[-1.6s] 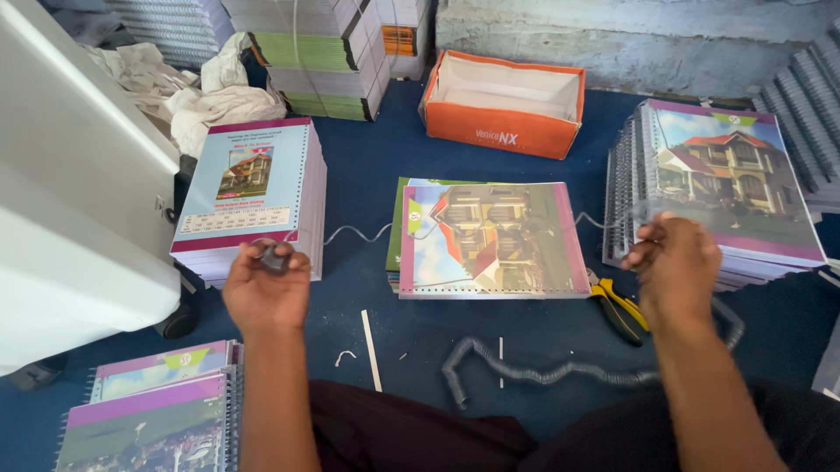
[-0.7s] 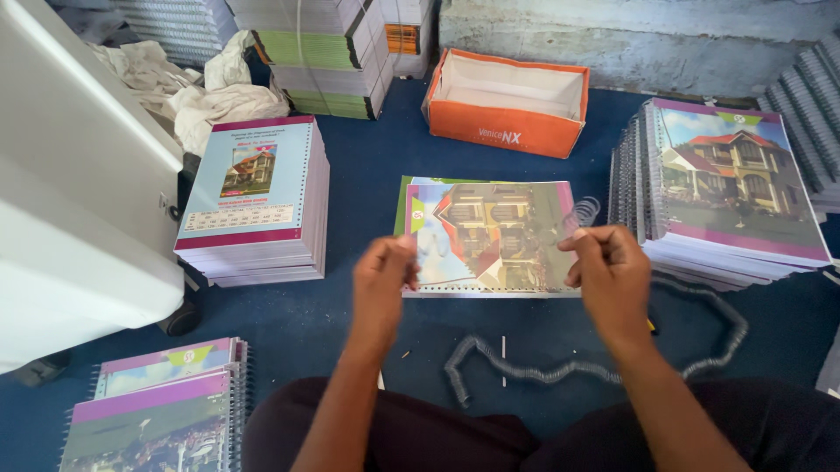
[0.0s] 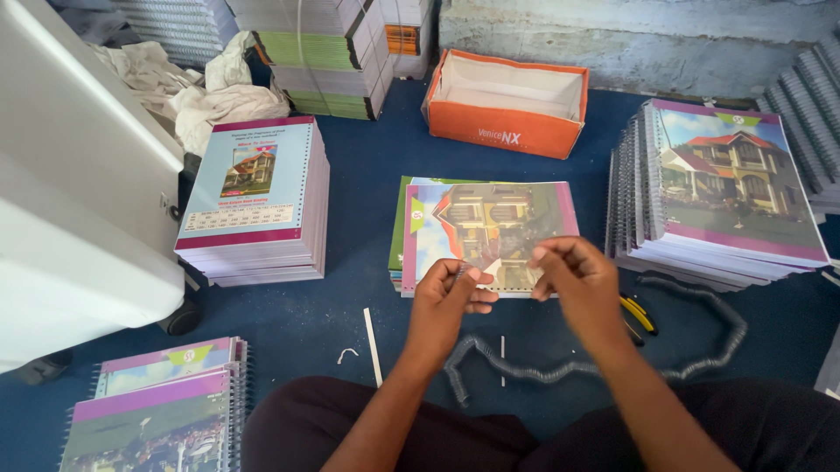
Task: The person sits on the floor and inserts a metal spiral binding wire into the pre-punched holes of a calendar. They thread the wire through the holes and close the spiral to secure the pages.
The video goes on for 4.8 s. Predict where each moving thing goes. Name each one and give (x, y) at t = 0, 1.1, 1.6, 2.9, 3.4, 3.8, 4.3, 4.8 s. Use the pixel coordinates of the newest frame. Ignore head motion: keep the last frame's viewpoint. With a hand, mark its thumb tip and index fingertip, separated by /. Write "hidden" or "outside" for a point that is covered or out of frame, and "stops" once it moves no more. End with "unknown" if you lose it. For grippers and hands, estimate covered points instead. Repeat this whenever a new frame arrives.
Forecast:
short clear spiral binding coil: (505, 260) (505, 257) (508, 256) (511, 257) (505, 247) (467, 226) (459, 230) (471, 242)
left hand: (472, 270)/(477, 271) (488, 280)/(464, 271) (481, 276)/(464, 275) (459, 267)/(471, 271) (409, 250)/(419, 253) (264, 236)/(269, 238) (189, 259)/(194, 260) (166, 279)/(168, 284)
right hand: (540, 253)/(537, 247) (512, 279)/(505, 273) (511, 284)/(505, 270) (509, 285)/(507, 273) (586, 235)/(578, 241) (654, 220)/(649, 219) (709, 211)/(707, 211) (774, 202)/(764, 206)

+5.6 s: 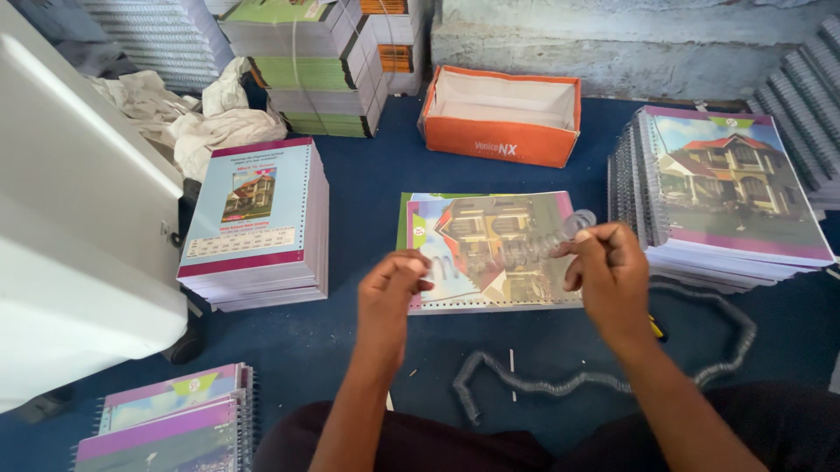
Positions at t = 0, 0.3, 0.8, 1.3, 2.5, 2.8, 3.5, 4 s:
short clear spiral binding coil: (505, 254) (530, 267) (508, 280) (484, 284) (471, 303) (466, 302) (459, 300) (456, 312)
left hand: (416, 264)/(425, 272) (422, 270)/(434, 288) (426, 271)/(422, 307) (471, 294)/(469, 259) (450, 312)/(461, 301) (483, 319)/(472, 282) (457, 315)/(455, 285) (468, 321)/(467, 294)
right hand: (584, 235)/(584, 240) (550, 253)/(550, 259) (526, 270)/(529, 273) (497, 289)/(497, 279) (512, 273)/(501, 259) (500, 285)/(495, 279) (498, 293)/(489, 288) (487, 309)/(479, 316)

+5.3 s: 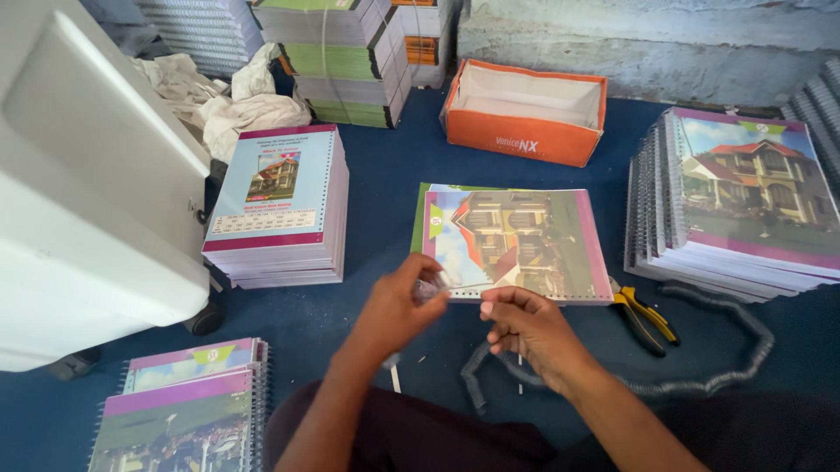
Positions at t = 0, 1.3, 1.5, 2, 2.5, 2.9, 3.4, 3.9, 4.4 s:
short clear spiral binding coil: (428, 288) (401, 301) (403, 302) (400, 314) (401, 311) (398, 317) (396, 319) stops
left hand: (449, 294)/(439, 266) (402, 296)/(398, 308) (406, 291)/(403, 305) (405, 288)/(397, 304) (405, 282)/(405, 292) (417, 285)/(418, 303) stops
right hand: (488, 306)/(483, 302) (458, 334)/(455, 332) (442, 330)/(442, 327) (421, 322)/(419, 315) (418, 314)/(413, 311) (418, 314)/(413, 313) (416, 310)/(411, 311) (417, 312)/(411, 313) (423, 303)/(416, 314)

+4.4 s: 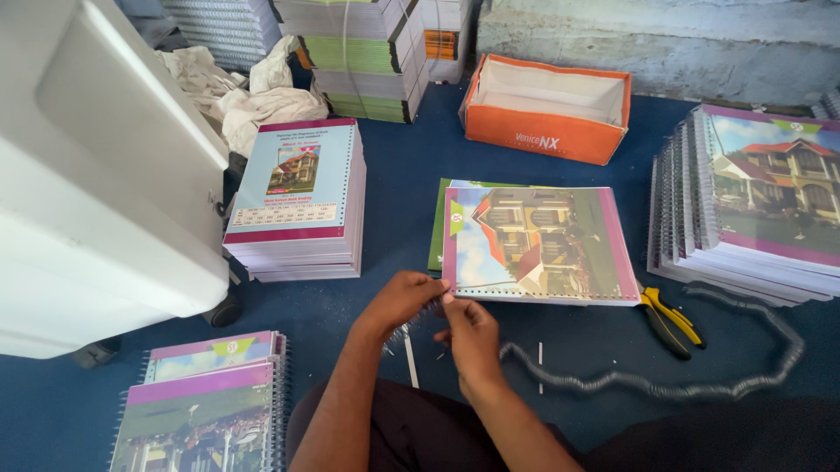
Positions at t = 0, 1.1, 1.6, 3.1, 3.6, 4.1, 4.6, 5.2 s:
left hand: (446, 280)/(444, 299) (433, 281)/(435, 297) (439, 295)/(437, 300) (435, 284)/(433, 285) (438, 290)/(435, 277) (436, 296)/(427, 273) (434, 287)/(425, 274) (436, 285)/(434, 282)
right hand: (449, 297)/(440, 309) (444, 281)/(443, 316) (456, 289)/(442, 299) (443, 314)/(445, 310) (451, 304)/(448, 305) (451, 298)/(443, 301) (451, 291)/(436, 305) (441, 298)/(445, 283)

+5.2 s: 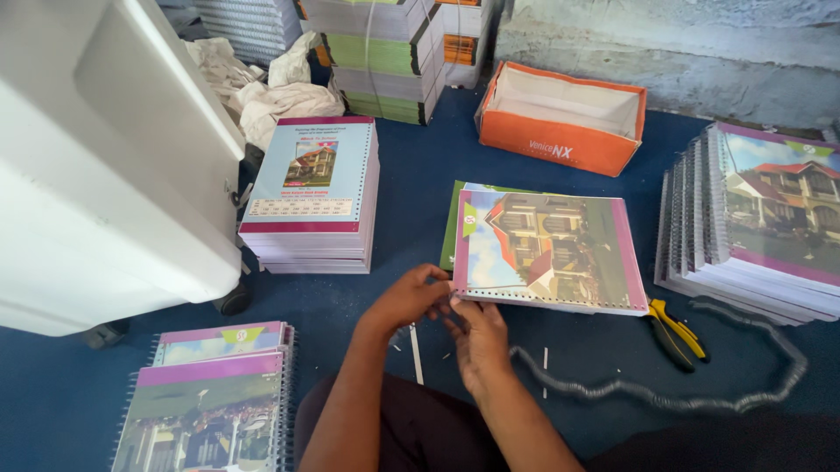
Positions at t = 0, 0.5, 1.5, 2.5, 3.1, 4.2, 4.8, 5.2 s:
short clear spiral binding coil: (428, 312) (423, 314) (425, 313) (432, 307) (436, 303) (436, 305) (443, 302) (452, 297)
left hand: (451, 286)/(448, 284) (446, 306)/(439, 268) (445, 290)/(438, 281) (445, 280)/(442, 282) (449, 291)/(437, 270) (444, 291)/(441, 278) (448, 288)/(444, 281) (452, 302)/(441, 272)
right hand: (456, 299)/(460, 285) (463, 290)/(459, 300) (467, 291)/(455, 301) (457, 298)/(462, 285) (466, 288)/(458, 293) (473, 290)/(457, 297) (474, 291)/(464, 292) (477, 287)/(463, 309)

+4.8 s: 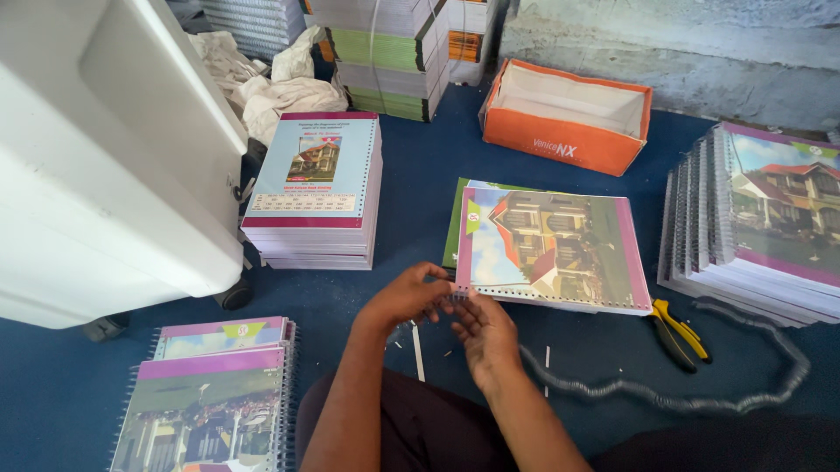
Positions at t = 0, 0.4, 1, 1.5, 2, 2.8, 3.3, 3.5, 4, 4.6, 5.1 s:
short clear spiral binding coil: (446, 302) (455, 296) (456, 295) (453, 293) (459, 296) (463, 295) (464, 294) stops
left hand: (452, 287)/(447, 280) (456, 301)/(444, 271) (456, 299)/(445, 276) (451, 286)/(445, 283) (457, 308)/(452, 275) (456, 297)/(449, 270) (458, 286)/(449, 274) (456, 310)/(452, 280) (452, 277)/(447, 297) (455, 301)/(450, 296) (455, 306)/(454, 294)
right hand: (477, 290)/(467, 291) (480, 286)/(466, 308) (471, 291)/(470, 291) (461, 295)/(459, 290) (471, 288)/(461, 303) (483, 285)/(464, 300) (468, 291)/(470, 289) (475, 282)/(465, 295) (465, 298)/(473, 283) (471, 283)/(464, 293) (476, 289)/(466, 308)

